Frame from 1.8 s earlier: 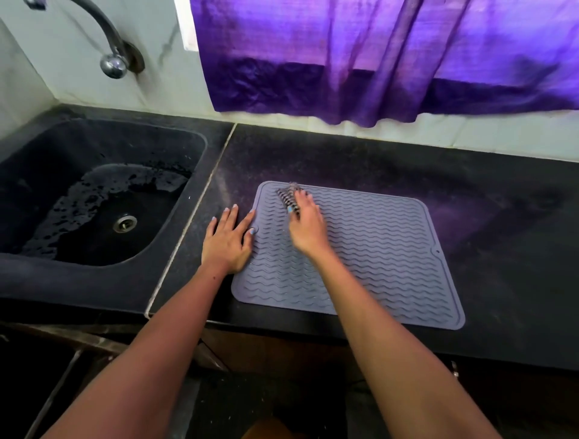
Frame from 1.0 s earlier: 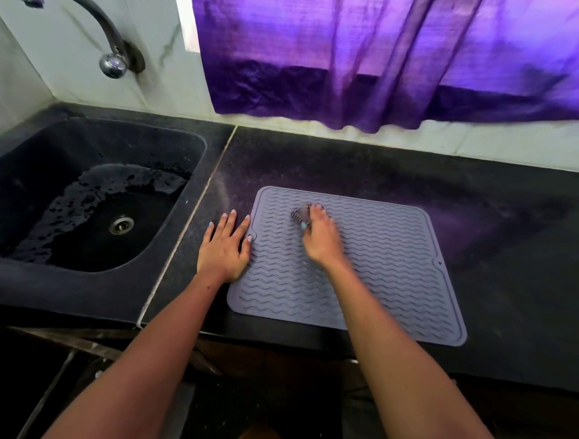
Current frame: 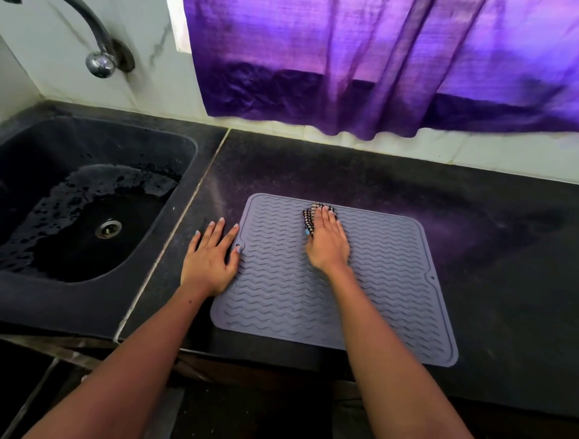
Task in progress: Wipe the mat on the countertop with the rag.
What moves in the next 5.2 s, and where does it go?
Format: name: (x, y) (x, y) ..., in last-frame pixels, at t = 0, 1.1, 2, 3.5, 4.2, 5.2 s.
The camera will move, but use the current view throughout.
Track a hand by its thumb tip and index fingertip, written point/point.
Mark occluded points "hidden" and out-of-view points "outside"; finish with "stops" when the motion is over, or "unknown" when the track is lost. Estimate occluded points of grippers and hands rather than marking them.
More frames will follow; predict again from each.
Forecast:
black and white checkered rag: (317, 217) (390, 200) (395, 228) (369, 262) (324, 258) (272, 237)
right hand: (310, 234)/(322, 205) (390, 208)/(395, 196) (387, 241)/(403, 219) (360, 280)/(382, 253) (319, 276)/(334, 243) (271, 239)/(281, 224)

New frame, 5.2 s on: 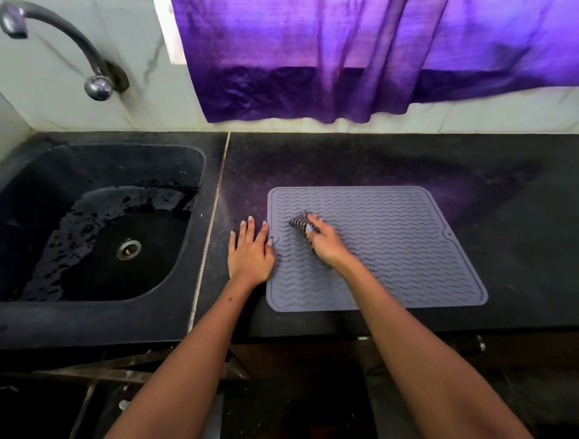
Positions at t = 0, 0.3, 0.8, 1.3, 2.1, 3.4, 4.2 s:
black and white checkered rag: (304, 224) (277, 247) (313, 226) (316, 242) (359, 234) (419, 237) (444, 241)
left hand: (269, 239)/(263, 221) (257, 243)/(263, 223) (269, 250)/(261, 230) (274, 252)/(268, 231) stops
right hand: (305, 227)/(309, 212) (269, 271)/(280, 236) (315, 226)/(313, 214) (319, 253)/(318, 231) (364, 238)/(360, 225) (420, 253)/(419, 228) (448, 248)/(442, 234)

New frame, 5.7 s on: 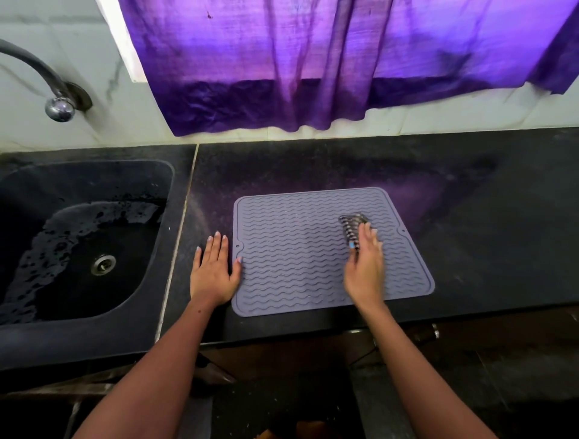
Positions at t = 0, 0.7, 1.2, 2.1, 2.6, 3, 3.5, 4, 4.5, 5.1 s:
black and white checkered rag: (354, 228) (310, 242) (307, 242) (253, 268) (265, 240) (260, 241) (255, 227) (274, 187) (275, 200) (291, 199)
left hand: (239, 258)/(222, 236) (238, 258)/(222, 236) (233, 256)/(222, 235) (232, 257)/(222, 235) (232, 257)/(222, 236) (232, 256)/(223, 236) (233, 240)/(222, 223) stops
right hand: (352, 247)/(365, 219) (315, 263)/(318, 230) (306, 249)/(311, 233) (255, 293)/(259, 257) (269, 250)/(269, 227) (263, 258)/(259, 230) (257, 242)/(256, 214) (276, 196)/(277, 183) (274, 194)/(269, 191) (292, 207)/(293, 194)

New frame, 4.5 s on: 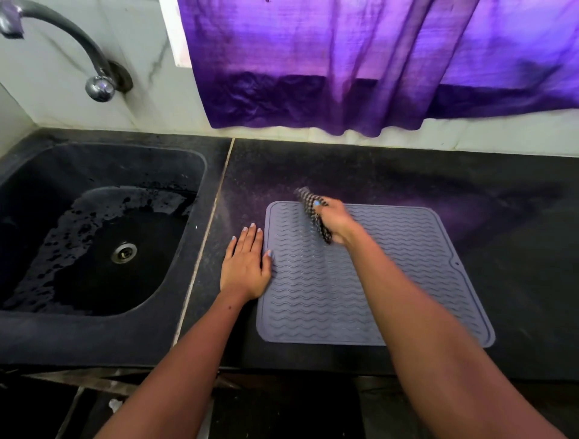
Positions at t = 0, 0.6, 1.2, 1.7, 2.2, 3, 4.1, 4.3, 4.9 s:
black and white checkered rag: (313, 210) (330, 210) (368, 212) (400, 219) (435, 211) (414, 240) (458, 257) stops
left hand: (269, 251)/(258, 228) (269, 250)/(257, 228) (269, 251)/(258, 229) (270, 252)/(257, 230) (271, 251)/(257, 230) (271, 251)/(258, 231) (406, 243)/(405, 241) (408, 247)/(405, 243) (408, 233)/(404, 229)
right hand: (313, 204)/(307, 198) (331, 220)/(333, 205) (367, 227)/(372, 204) (401, 233)/(407, 207) (435, 210)/(436, 201) (424, 258)/(418, 226) (446, 278)/(461, 249) stops

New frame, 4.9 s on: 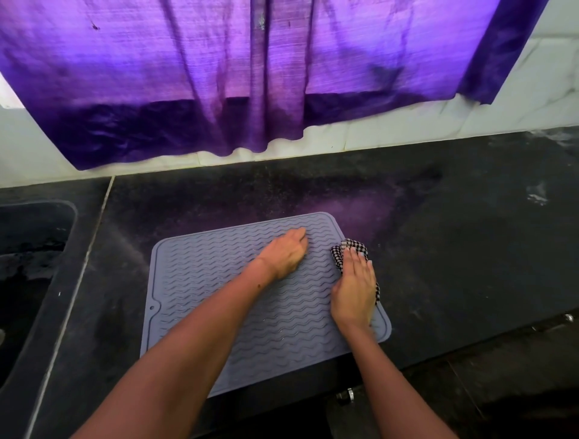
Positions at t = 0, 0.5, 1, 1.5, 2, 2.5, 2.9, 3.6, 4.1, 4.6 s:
black and white checkered rag: (350, 256) (351, 256) (346, 254) (327, 259) (341, 279) (328, 287) (326, 281) (300, 285) (221, 304) (170, 334)
left hand: (301, 243)/(300, 239) (200, 215)/(200, 224) (94, 296)/(59, 278) (150, 301)/(131, 279) (154, 317)/(133, 294) (148, 316)/(133, 294) (149, 321)/(133, 295) (142, 324)/(133, 298) (136, 334)/(134, 298) (135, 333)/(134, 298)
right hand: (342, 278)/(351, 245) (344, 279)/(352, 246) (347, 270)/(350, 246) (329, 271)/(327, 250) (337, 299)/(344, 266) (326, 303)/(333, 271) (331, 287)/(328, 268) (299, 278)/(295, 269) (225, 320)/(219, 291) (168, 369)/(168, 318)

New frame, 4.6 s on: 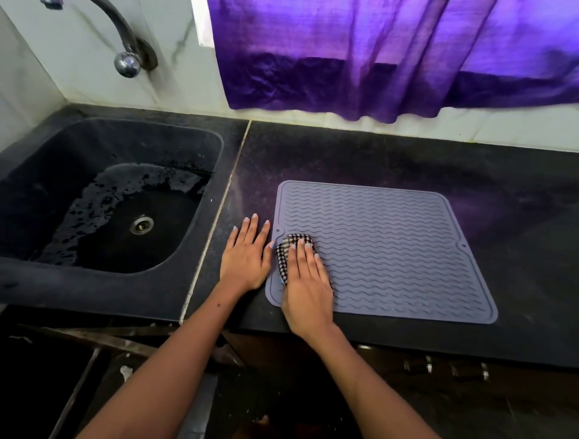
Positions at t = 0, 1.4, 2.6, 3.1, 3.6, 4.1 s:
black and white checkered rag: (295, 253) (300, 209) (341, 204) (370, 194) (368, 218) (395, 218)
left hand: (271, 243)/(266, 219) (276, 244)/(265, 218) (282, 223)/(270, 201) stops
right hand: (287, 280)/(296, 240) (293, 226)/(301, 195) (336, 215)/(345, 187) (374, 200)/(374, 183) (372, 224)/(373, 205) (391, 233)/(399, 203)

